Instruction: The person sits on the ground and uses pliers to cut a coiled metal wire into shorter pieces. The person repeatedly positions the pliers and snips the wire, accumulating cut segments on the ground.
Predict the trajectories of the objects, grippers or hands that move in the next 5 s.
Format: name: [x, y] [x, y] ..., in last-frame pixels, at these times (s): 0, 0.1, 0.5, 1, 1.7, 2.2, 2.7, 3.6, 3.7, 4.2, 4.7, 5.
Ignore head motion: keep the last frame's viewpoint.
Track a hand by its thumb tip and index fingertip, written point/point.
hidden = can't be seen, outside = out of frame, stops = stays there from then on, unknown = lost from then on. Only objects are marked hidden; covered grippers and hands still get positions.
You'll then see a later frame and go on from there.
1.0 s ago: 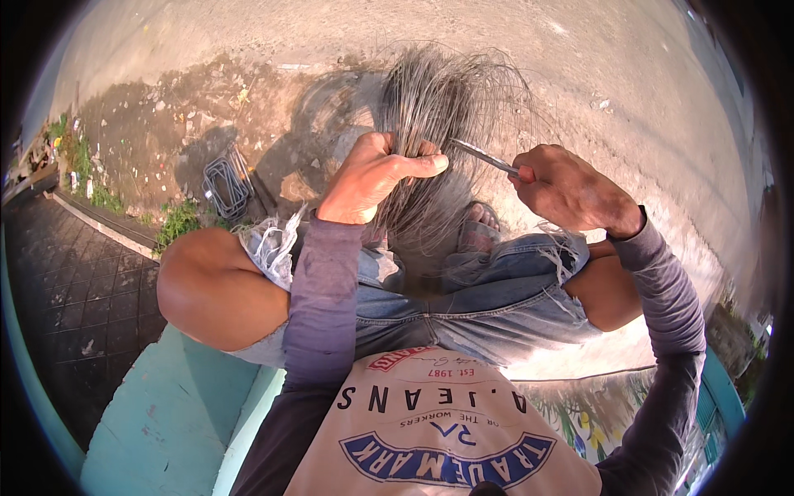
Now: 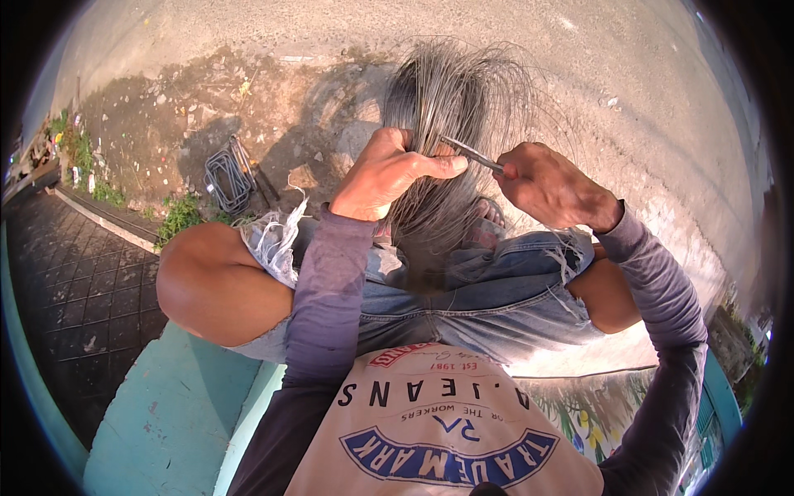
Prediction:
left hand: [458, 167]/[453, 162] [460, 166]/[454, 164] [462, 169]/[459, 163] [455, 161]/[451, 155] [447, 154]/[446, 154] [443, 153]/[446, 149] [455, 156]/[453, 154] [465, 163]/[457, 163] [464, 161]/[457, 162] [449, 149]/[450, 160] [454, 155]/[455, 159] [456, 158]/[453, 165]
right hand: [510, 202]/[506, 187] [509, 200]/[505, 186] [510, 195]/[504, 181] [523, 184]/[525, 178] [522, 198]/[517, 173] [507, 196]/[504, 172] [507, 190]/[505, 178] [503, 188]/[504, 179] [506, 195]/[504, 187] [509, 183]/[514, 181] [503, 192]/[506, 176] [510, 202]/[505, 184]

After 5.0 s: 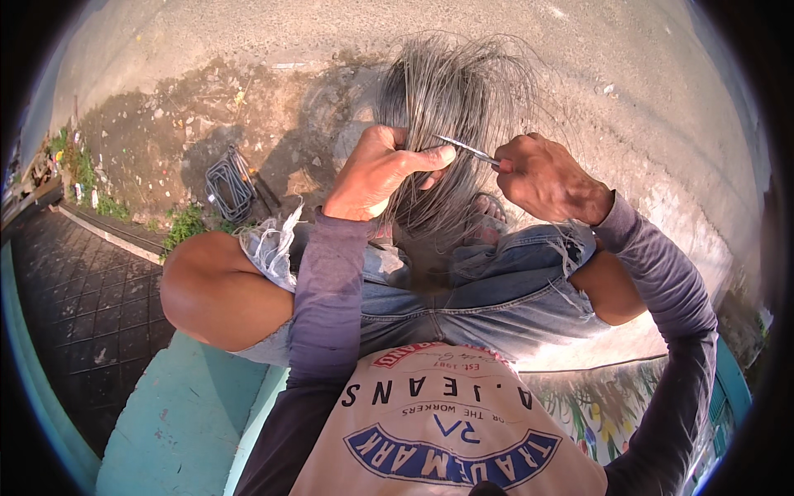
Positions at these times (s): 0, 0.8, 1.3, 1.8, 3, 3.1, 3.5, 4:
left hand: [450, 156]/[447, 163] [462, 162]/[455, 169] [467, 165]/[457, 172] [465, 165]/[456, 172] [451, 150]/[450, 156] [451, 147]/[449, 155] [447, 145]/[450, 153] [444, 148]/[446, 148]
right hand: [507, 197]/[502, 179] [514, 198]/[503, 173] [514, 205]/[505, 184] [506, 199]/[499, 173] [507, 175]/[504, 161] [507, 175]/[504, 160] [503, 179]/[504, 169] [504, 178]/[511, 173]

